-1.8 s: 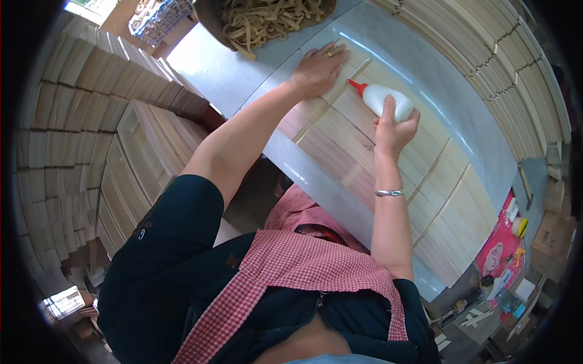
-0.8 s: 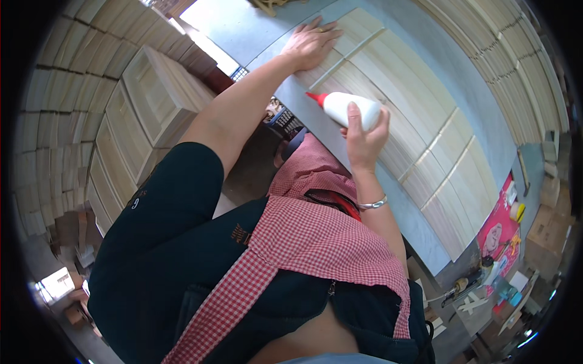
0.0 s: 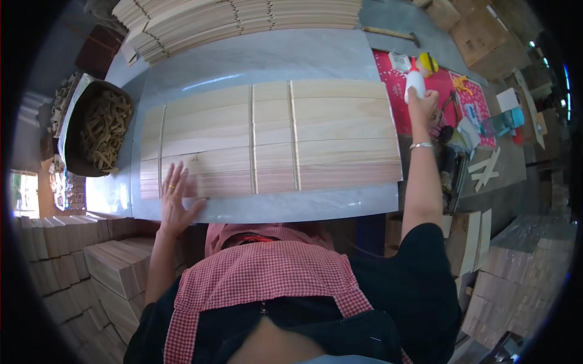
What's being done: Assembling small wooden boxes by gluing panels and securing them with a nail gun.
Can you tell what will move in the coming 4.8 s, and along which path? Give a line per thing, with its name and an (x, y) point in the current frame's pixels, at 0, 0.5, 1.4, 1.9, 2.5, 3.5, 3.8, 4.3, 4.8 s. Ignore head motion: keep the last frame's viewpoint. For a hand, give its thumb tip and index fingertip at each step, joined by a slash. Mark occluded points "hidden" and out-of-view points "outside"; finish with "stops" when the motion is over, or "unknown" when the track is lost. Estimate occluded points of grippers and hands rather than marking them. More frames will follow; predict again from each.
grooved wooden strip forming a box frame: (273, 179) (270, 181) (274, 134) (268, 136) (257, 105) (256, 158) (255, 161) stops
set of flat grooved wooden strips: (273, 125) (271, 127) (272, 86) (257, 82) stops
left hand: (199, 194)/(190, 168) (201, 195)/(195, 170) (206, 162)/(196, 138) (166, 183)/(164, 170) (194, 168)/(196, 151) (204, 163)/(201, 149) (209, 196)/(197, 165) (215, 206)/(197, 162) (217, 203)/(200, 163)
right hand: (414, 92)/(425, 97) (346, 184)/(349, 155) (342, 143)/(341, 122) (369, 140)/(371, 129) (304, 137)/(302, 134) (259, 187)/(264, 182) (260, 188)/(264, 183) (206, 206)/(219, 197) (216, 209)/(202, 204)

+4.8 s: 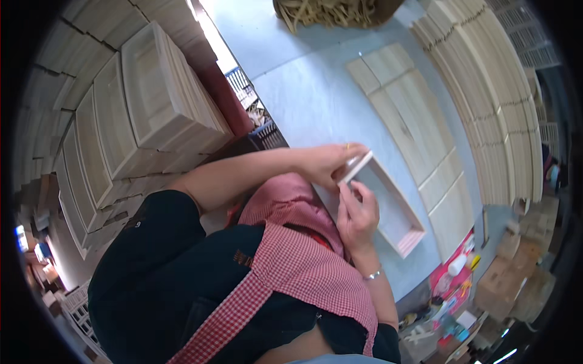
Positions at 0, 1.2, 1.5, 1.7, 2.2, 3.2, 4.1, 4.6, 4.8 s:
grooved wooden strip forming a box frame: (384, 204) (378, 194) (379, 198) (379, 200) (380, 200) (379, 201) (380, 201) (381, 204) (385, 220)
tan rubber band: hidden (394, 141) (377, 152) (362, 156) (368, 191) (368, 219) (375, 225) (382, 231) (400, 241)
left hand: (334, 185)/(367, 151) (333, 186)/(364, 152) (332, 185)/(364, 144) (331, 187)/(361, 147) (334, 182)/(367, 144) (329, 169)/(354, 145) (336, 169)/(343, 151) (335, 172)/(346, 155) (338, 155)/(342, 152)
right hand: (340, 197)/(341, 184) (408, 121)/(406, 124) (381, 151)/(379, 152) (366, 160)/(364, 160) (318, 204)/(324, 203) (401, 248)/(412, 232) (404, 250)/(412, 240) (399, 252)/(405, 242) (416, 263)/(417, 254)

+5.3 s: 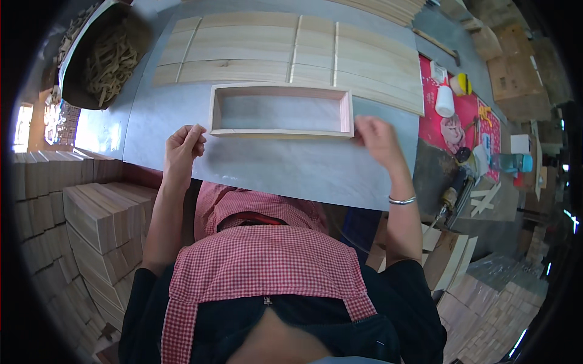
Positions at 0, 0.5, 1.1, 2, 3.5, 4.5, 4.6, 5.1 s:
white glue bottle with red nozzle: (445, 100) (448, 96) (418, 92) (256, 134) (330, 115) (392, 155) (392, 159) (329, 173)
grooved wooden strip forming a box frame: (281, 111) (281, 111) (279, 116) (266, 120) (275, 119) stops
left hand: (194, 125)/(204, 134) (196, 148)/(199, 163) (280, 147)/(291, 131) (299, 181)/(297, 163) (297, 185)/(291, 171) unknown
right hand: (363, 120)/(364, 128) (437, 93)/(451, 99) (429, 105)/(427, 91) (260, 143)/(269, 106) (333, 119)/(355, 94) (393, 157)/(418, 142) (393, 161)/(418, 146) (338, 175)/(365, 150)

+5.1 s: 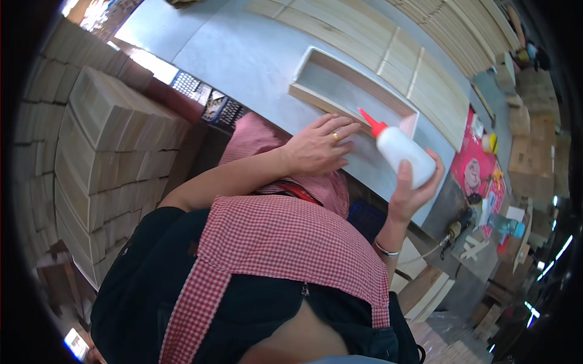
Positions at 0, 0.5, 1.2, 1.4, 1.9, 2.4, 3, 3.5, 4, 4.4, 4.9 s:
white glue bottle with red nozzle: (403, 155) (348, 115) (414, 169) (427, 181) (446, 185) (473, 153) stops
grooved wooden strip forming a box frame: (353, 98) (352, 94) (354, 98) (352, 98) (353, 99) (354, 101) (346, 97) (350, 97) (353, 98) (357, 99) (343, 111)
thin rectangular wooden panel: hidden hidden hidden hidden hidden hidden (416, 281) (386, 279) (390, 287) (470, 251) (354, 86)
left hand: (342, 161)/(349, 145) (341, 161)/(343, 143) (339, 161)/(345, 142) (338, 160)/(344, 142) (334, 161)/(340, 143) (324, 159)/(331, 142) (313, 145)/(321, 130) (319, 145)/(328, 130) (323, 145)/(332, 129) (326, 148)/(338, 136) (282, 95)/(277, 82)
right hand: (403, 162)/(428, 151) (346, 123)/(374, 104) (412, 174)/(435, 166) (423, 186)/(444, 180) (442, 189)/(456, 192) (474, 154)/(478, 161) (474, 196)/(480, 197) (381, 265)/(371, 282) (382, 275)/(373, 287) (428, 246)/(442, 257) (401, 143)/(400, 93)

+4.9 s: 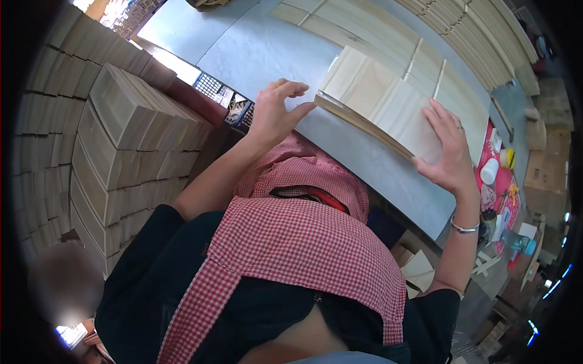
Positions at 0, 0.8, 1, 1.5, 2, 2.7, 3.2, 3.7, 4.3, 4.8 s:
grooved wooden strip forming a box frame: (369, 123) (361, 120) (362, 122) (373, 132) (374, 132) (393, 141) (382, 121) (374, 119) stops
thin rectangular wooden panel: (383, 100) (373, 102) (373, 103) (378, 111) (385, 111) (390, 118) (384, 114) stops
left hand: (310, 104)/(305, 90) (317, 97)/(315, 93) (314, 97)/(313, 94) (312, 97)/(309, 93) (307, 96)/(307, 93) (375, 135)/(380, 112) (400, 154)/(407, 128) (407, 150)/(414, 130) stops
right hand: (423, 158)/(426, 109) (413, 148)/(413, 108) (408, 146)/(409, 106) (440, 162)/(443, 158) (426, 170)/(428, 169) (438, 148)/(441, 142) (443, 166)/(449, 160) (445, 196)/(449, 191) (423, 173)/(426, 171) (433, 180)/(440, 174)

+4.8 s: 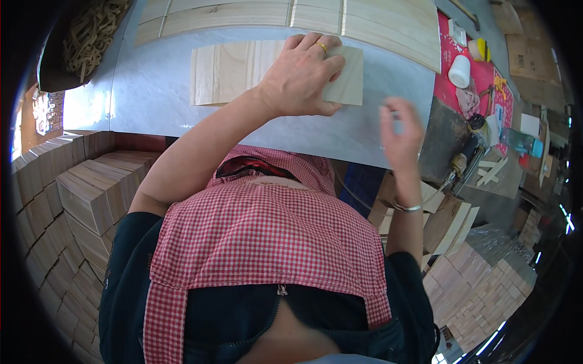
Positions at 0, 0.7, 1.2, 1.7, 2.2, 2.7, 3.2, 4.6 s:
grooved wooden strip forming a box frame: (273, 84) (276, 82) (279, 83) (278, 84) (278, 100) (281, 101) (271, 103) (203, 110)
thin rectangular wooden panel: (276, 73) (276, 70) (280, 70) (279, 71) (270, 74) (272, 74) (265, 75) (200, 105)
yellow pneumatic nail gun: (467, 150) (486, 144) (427, 139) (413, 132) (398, 127) (377, 118) (369, 119) (291, 122)
left hand: (332, 97)/(327, 74) (338, 94)/(332, 72) (341, 96)/(342, 67) (340, 95)/(344, 65) (238, 94)/(232, 62) (254, 94)/(243, 63) (246, 99)/(237, 66) (205, 174)/(165, 139)
right hand: (382, 113)/(387, 102) (474, 151)/(475, 157) (415, 166)/(427, 153) (396, 157)/(405, 156) (385, 155)/(396, 155) (363, 151)/(377, 141) (351, 153)/(367, 149) (290, 161)/(309, 138)

